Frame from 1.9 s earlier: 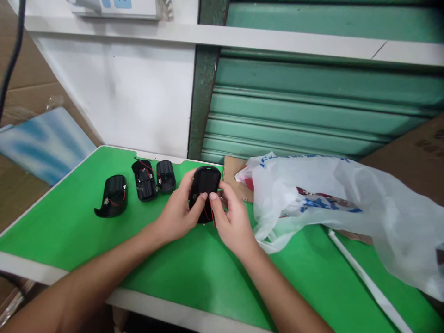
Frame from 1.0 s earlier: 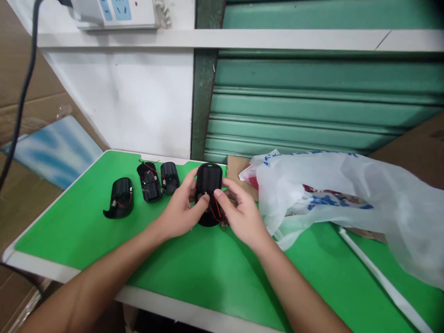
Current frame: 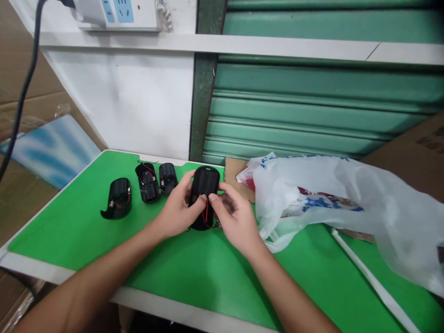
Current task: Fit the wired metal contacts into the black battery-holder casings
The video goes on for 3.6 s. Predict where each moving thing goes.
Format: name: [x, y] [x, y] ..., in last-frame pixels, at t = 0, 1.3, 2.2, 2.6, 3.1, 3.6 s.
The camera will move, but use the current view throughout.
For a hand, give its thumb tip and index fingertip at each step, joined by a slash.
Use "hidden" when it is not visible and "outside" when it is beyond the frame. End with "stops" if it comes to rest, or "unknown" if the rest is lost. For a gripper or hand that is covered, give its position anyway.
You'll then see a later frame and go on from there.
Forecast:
black battery-holder casing: [168, 179] [168, 179] [168, 179] [167, 174] [187, 169] [226, 184]
left hand: [211, 196]/[209, 174] [203, 189]/[210, 198] [196, 191]/[200, 188] [182, 191]/[189, 176] [189, 188]/[205, 173] [216, 220]/[230, 214]
right hand: [210, 194]/[208, 189] outside [177, 267]/[168, 275] [223, 194]/[223, 183] [218, 190]/[218, 181] [223, 186]/[222, 179]

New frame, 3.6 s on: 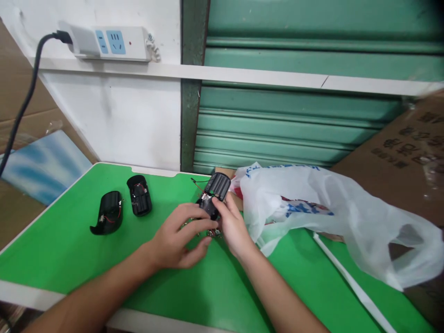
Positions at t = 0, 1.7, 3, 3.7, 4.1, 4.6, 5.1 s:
black battery-holder casing: [214, 195] [194, 221] [179, 208] [179, 209] [178, 208] [178, 210] [183, 217]
left hand: [204, 231]/[216, 225] [186, 188]/[200, 191] [168, 180]/[186, 177] [169, 180]/[184, 180] [166, 184]/[185, 178] [168, 185]/[186, 179] [178, 186]/[192, 185]

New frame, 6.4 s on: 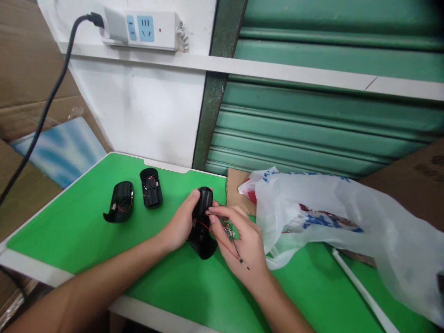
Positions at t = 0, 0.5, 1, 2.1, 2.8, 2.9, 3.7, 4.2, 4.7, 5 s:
left hand: [205, 186]/[216, 192] [204, 186]/[216, 196] [206, 188]/[218, 200] [206, 191]/[214, 196] [204, 192]/[214, 195] [204, 192]/[214, 195] [203, 193]/[212, 199] stops
right hand: [216, 217]/[208, 212] [215, 218]/[204, 213] [214, 218]/[208, 216] [214, 220]/[209, 207] [214, 220]/[215, 201] [214, 220]/[215, 201] [214, 219]/[215, 201] [215, 220]/[214, 202] [215, 224]/[210, 207] [214, 224]/[208, 211]

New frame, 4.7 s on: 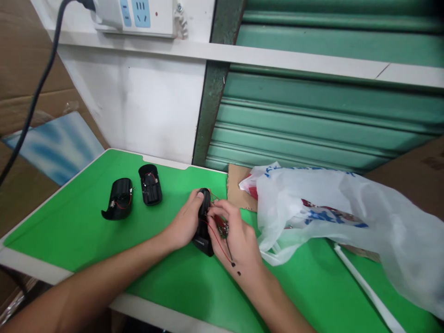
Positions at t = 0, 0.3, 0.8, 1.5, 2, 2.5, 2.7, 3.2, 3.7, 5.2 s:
black battery-holder casing: [203, 221] [204, 222] [204, 221] [210, 213] [218, 207] stops
left hand: [203, 190]/[211, 195] [203, 192]/[211, 197] [204, 192]/[213, 196] [203, 186]/[216, 185] [218, 204]/[223, 187] [218, 204]/[223, 188] [218, 203]/[222, 187] [217, 203]/[223, 182] [217, 203]/[222, 182] [212, 206]/[218, 183]
right hand: [215, 220]/[210, 204] [214, 220]/[208, 208] [214, 221]/[204, 209] [216, 206]/[212, 198] [224, 202]/[230, 178] [221, 202]/[231, 179] [221, 202]/[231, 180] [220, 202]/[231, 180] [219, 202]/[231, 181] [216, 205]/[226, 186]

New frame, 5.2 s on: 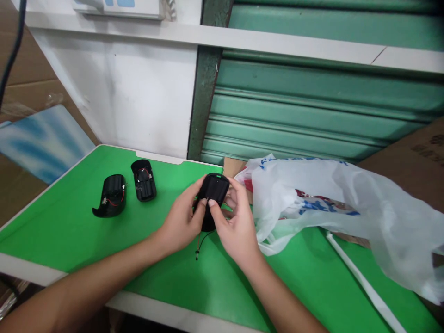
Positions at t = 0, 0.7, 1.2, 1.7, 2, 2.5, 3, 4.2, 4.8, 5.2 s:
black battery-holder casing: [211, 200] [213, 200] [213, 204] [210, 201] [210, 201] [212, 201] [212, 202] [187, 183] [197, 194] [196, 195]
left hand: [206, 200]/[212, 177] [207, 201]/[212, 177] [212, 196]/[216, 179] [209, 197]/[215, 176] [213, 199]/[218, 177] [217, 199]/[221, 174] [212, 193]/[218, 176] [180, 164]/[197, 169] [192, 173]/[201, 181] [193, 174]/[202, 182]
right hand: [210, 199]/[221, 180] [212, 200]/[223, 176] [220, 196]/[220, 175] [218, 196]/[221, 180] [218, 197]/[220, 181] [220, 195]/[222, 180] [220, 193]/[221, 180] [234, 198]/[230, 205] [229, 204]/[225, 206] [227, 191]/[225, 188]

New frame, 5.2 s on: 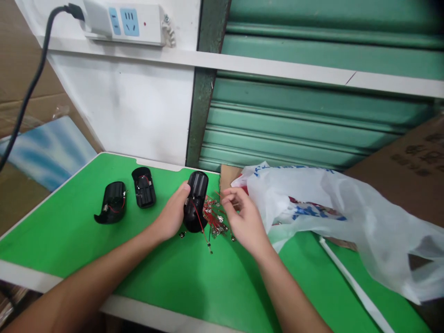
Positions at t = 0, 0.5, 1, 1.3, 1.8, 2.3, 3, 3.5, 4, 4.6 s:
black battery-holder casing: [196, 202] [202, 209] [204, 214] [204, 217] [205, 217] [204, 215] [204, 213] [202, 211] [203, 210] [206, 209]
red wire with metal contact: [225, 197] [228, 195] [221, 199] [219, 201] [218, 203] [217, 203] [216, 212] [217, 217] [217, 217] [217, 222]
left hand: [192, 182]/[201, 189] [199, 188]/[209, 193] [205, 188]/[219, 199] [206, 189]/[222, 204] [204, 189]/[223, 205] [203, 188]/[222, 204] [203, 194]/[212, 198] [208, 205]/[209, 192] [209, 204]/[210, 193] [211, 204]/[210, 184]
right hand: [225, 198]/[223, 195] [224, 195]/[222, 189] [219, 201]/[214, 199] [217, 203]/[211, 201] [216, 205]/[209, 203] [214, 207]/[210, 206] [214, 206]/[209, 209] [213, 207]/[207, 209] [213, 207]/[207, 211] [216, 202]/[212, 193]

